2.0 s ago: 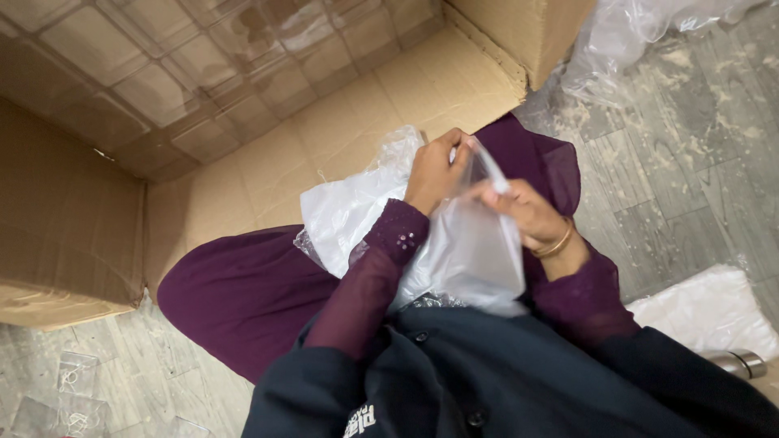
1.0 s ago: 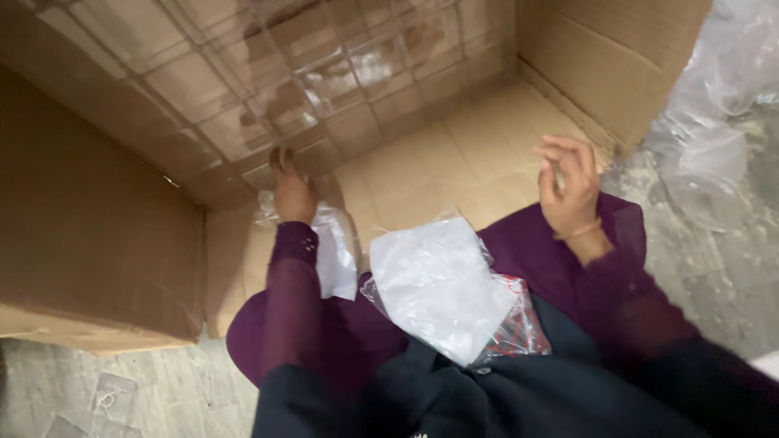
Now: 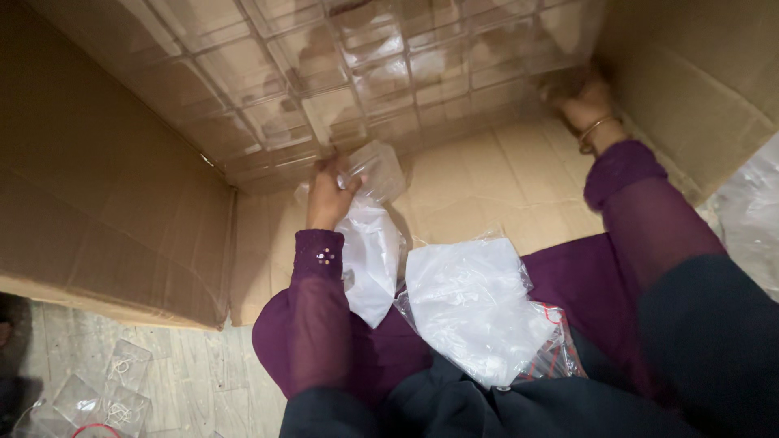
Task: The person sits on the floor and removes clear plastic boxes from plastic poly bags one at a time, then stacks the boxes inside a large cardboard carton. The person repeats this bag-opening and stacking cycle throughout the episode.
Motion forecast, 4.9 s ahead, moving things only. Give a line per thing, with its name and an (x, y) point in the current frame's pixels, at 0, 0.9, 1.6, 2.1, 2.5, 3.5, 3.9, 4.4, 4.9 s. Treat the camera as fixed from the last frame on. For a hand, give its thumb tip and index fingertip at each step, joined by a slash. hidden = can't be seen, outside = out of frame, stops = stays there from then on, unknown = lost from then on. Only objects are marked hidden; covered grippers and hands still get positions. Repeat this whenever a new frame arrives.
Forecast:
bunch of white poly bags: (369, 255) (387, 251) (386, 251) (385, 260) (370, 263) (370, 282) (372, 297) stops
clear plastic box: (375, 173) (397, 152) (393, 138) stops
clear plastic box: (557, 88) (539, 128) (410, 167) (404, 170) stops
clear plastic box: hidden hidden hidden (562, 83) (556, 84) (444, 191) (405, 220) (373, 221) (395, 225)
clear plastic lid: hidden hidden hidden (355, 176) (352, 202) (380, 220) (369, 231) (357, 227) (374, 230)
left hand: (363, 178)/(343, 158) (390, 168)/(367, 138) (380, 165)/(367, 134) (393, 200)/(376, 174) (352, 217)/(341, 192) (349, 221)/(380, 215) (341, 240)/(369, 225) (327, 215)/(378, 206) (341, 222)/(386, 224)
right hand: (543, 91)/(573, 61) (538, 140)/(571, 112) (422, 177)/(431, 137) (561, 87)/(573, 84) (541, 101)/(575, 69) (458, 207)/(442, 190) (416, 237)/(394, 219) (376, 262)/(375, 206) (387, 295)/(379, 204)

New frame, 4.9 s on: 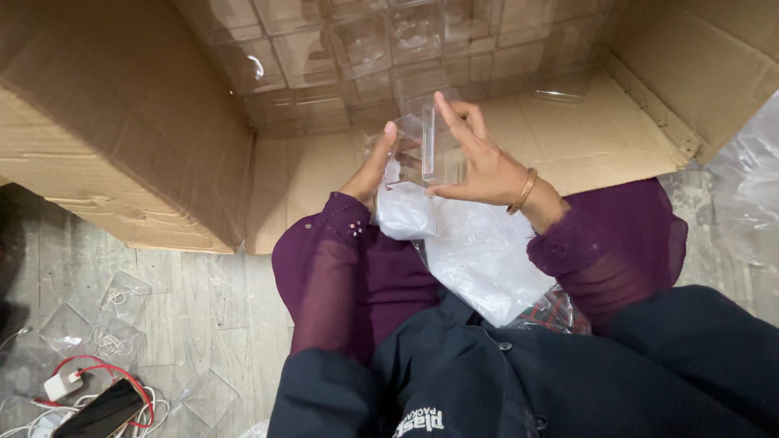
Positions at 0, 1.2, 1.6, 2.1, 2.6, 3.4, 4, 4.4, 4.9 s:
bunch of white poly bags: (404, 208) (405, 213) (403, 217) (402, 198) (405, 195) (404, 185) (409, 179) (424, 188) (403, 185)
clear plastic box: (432, 146) (427, 156) (428, 162) (443, 129) (451, 138) stops
clear plastic lid: (414, 146) (409, 156) (414, 163) (440, 119) (447, 127) stops
clear plastic box: hidden hidden hidden hidden hidden (594, 20) (564, 67) (439, 127) (393, 119)
left hand: (389, 127)/(422, 147) (397, 126)/(424, 148) (407, 135)/(418, 149) (417, 165)/(398, 144) (419, 168)/(407, 146) (408, 144)/(402, 135) (408, 125)/(418, 125) (400, 113)/(429, 101) (352, 105)/(401, 110)
right hand: (428, 196)/(439, 95) (427, 202)/(428, 113) (428, 209)/(433, 118) (439, 155)/(477, 103) (592, 8)/outside (604, 20)/(628, 11) (589, 88)/(577, 90) (462, 143)/(453, 144) (502, 119)/(524, 84)

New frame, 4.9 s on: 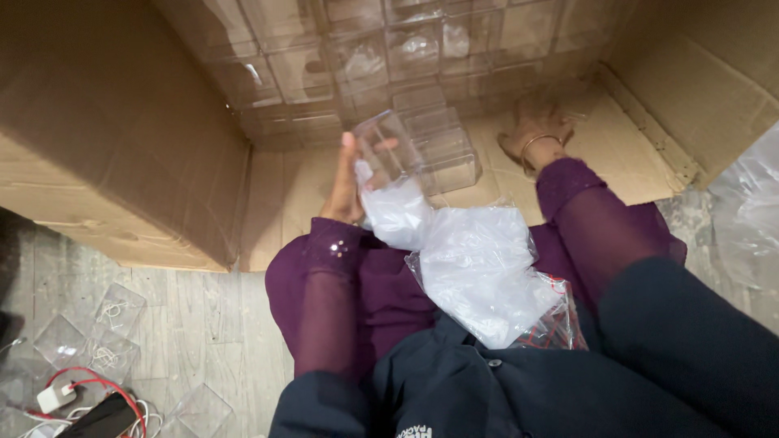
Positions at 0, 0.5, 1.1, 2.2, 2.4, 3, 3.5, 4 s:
bunch of white poly bags: (397, 213) (406, 236) (404, 236) (399, 218) stops
clear plastic box: (387, 148) (418, 179) (425, 179) (486, 106) (479, 94) stops
clear plastic box: hidden hidden hidden hidden hidden (590, 35) (493, 124) (488, 123)
left hand: (345, 135)/(396, 136) (378, 141)/(428, 155) (388, 145)/(426, 156) (421, 185)/(403, 161) (426, 181)/(405, 146) (426, 177)/(405, 143) (429, 179)/(401, 139) (428, 187)/(399, 141)
right hand: (500, 142)/(522, 106) (457, 220)/(449, 113) (434, 227)/(415, 135) (471, 120)/(508, 71) (510, 87)/(531, 57) (609, 18)/outside (512, 129)/(510, 101) (569, 68)/(573, 79)

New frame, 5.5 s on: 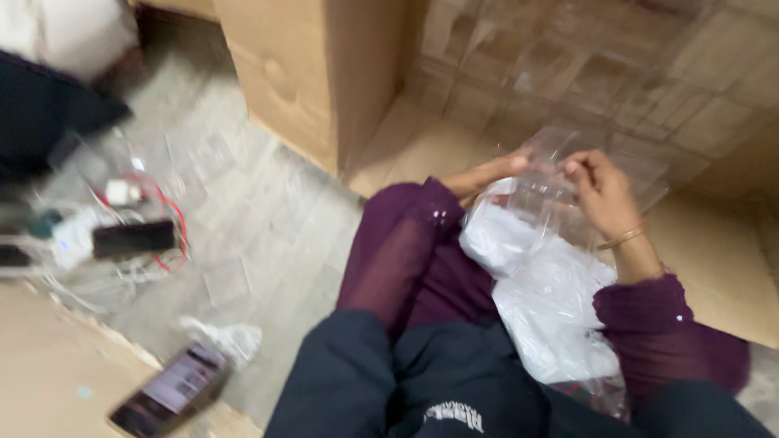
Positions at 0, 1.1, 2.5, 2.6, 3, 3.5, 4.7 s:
bunch of white poly bags: (497, 231) (397, 336) (395, 254) (395, 254) (400, 236) (280, 236) (273, 221)
clear plastic box: (544, 195) (512, 228) (493, 185) stops
smartphone in a gold case: (134, 238) (134, 238) (150, 242) (149, 242) (148, 218) (210, 258) (237, 176)
white charging cable: hidden (74, 277) (74, 277) (74, 277) (74, 277) hidden (170, 237)
left hand: (523, 157)/(542, 151) (419, 267)/(431, 238) (126, 233)/(118, 242) (128, 241)/(112, 263) (84, 216)/(71, 207) (115, 220)/(127, 212) (103, 184)/(168, 136)
right hand: (571, 166)/(566, 167) (461, 289)/(473, 194) (368, 271)/(367, 237) (369, 271)/(369, 239) (376, 252)/(370, 227) (255, 232)/(247, 222) (248, 217)/(243, 181)

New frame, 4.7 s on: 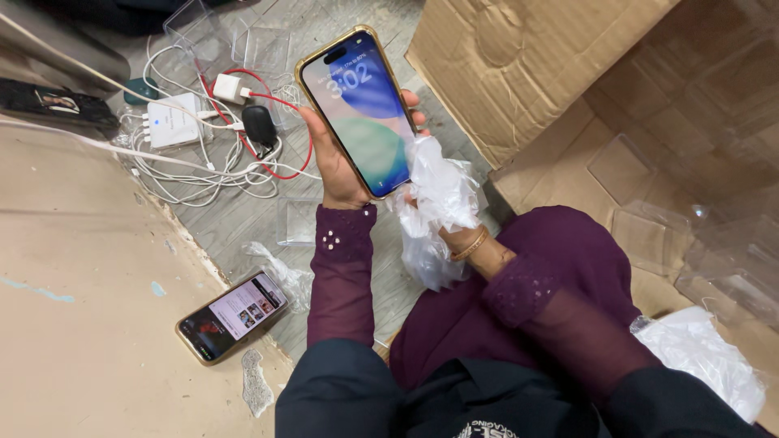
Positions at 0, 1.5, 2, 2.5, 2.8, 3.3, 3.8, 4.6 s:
bunch of white poly bags: (436, 209) (406, 229) (408, 227) (470, 242) (647, 298) (731, 390) (650, 396) (647, 401)
white charging cable: (298, 174) (322, 186) (320, 186) (318, 182) (333, 190) stops
right hand: (409, 194)/(419, 148) (408, 230)/(401, 219) (410, 234)/(406, 225) (460, 232)/(443, 212) (656, 266)/(620, 226) outside/(763, 304) outside (742, 380)/(740, 363)

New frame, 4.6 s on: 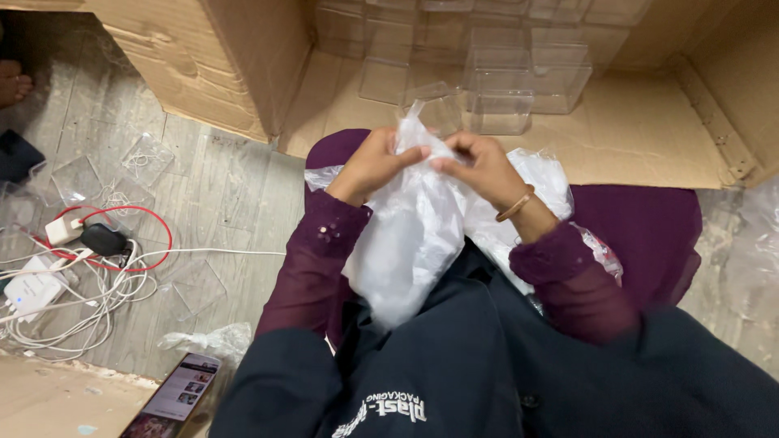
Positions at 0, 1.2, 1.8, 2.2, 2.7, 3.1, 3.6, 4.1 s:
bunch of white poly bags: (408, 225) (439, 200) (467, 183) (473, 187) (476, 210) (464, 219) (517, 192) (537, 197)
clear plastic box: (499, 107) (499, 107) (499, 107) (507, 118) (528, 145) (527, 221) (729, 283) outside
single translucent poly bag: (441, 189) (477, 151) (511, 111) (521, 121) (545, 139) (536, 202) (744, 278) outside
left hand: (429, 154)/(432, 150) (464, 111)/(462, 113) (472, 96)/(456, 70) (488, 106)/(490, 91) (500, 126)/(501, 112) (528, 113)/(522, 123) (537, 110)/(545, 112) (553, 116)/(556, 120)
right hand: (432, 166)/(433, 156) (503, 116)/(493, 114) (560, 86)/(548, 74) (564, 101)/(558, 86) (562, 120)/(552, 109) (565, 146)/(531, 152) outside/(775, 298) outside

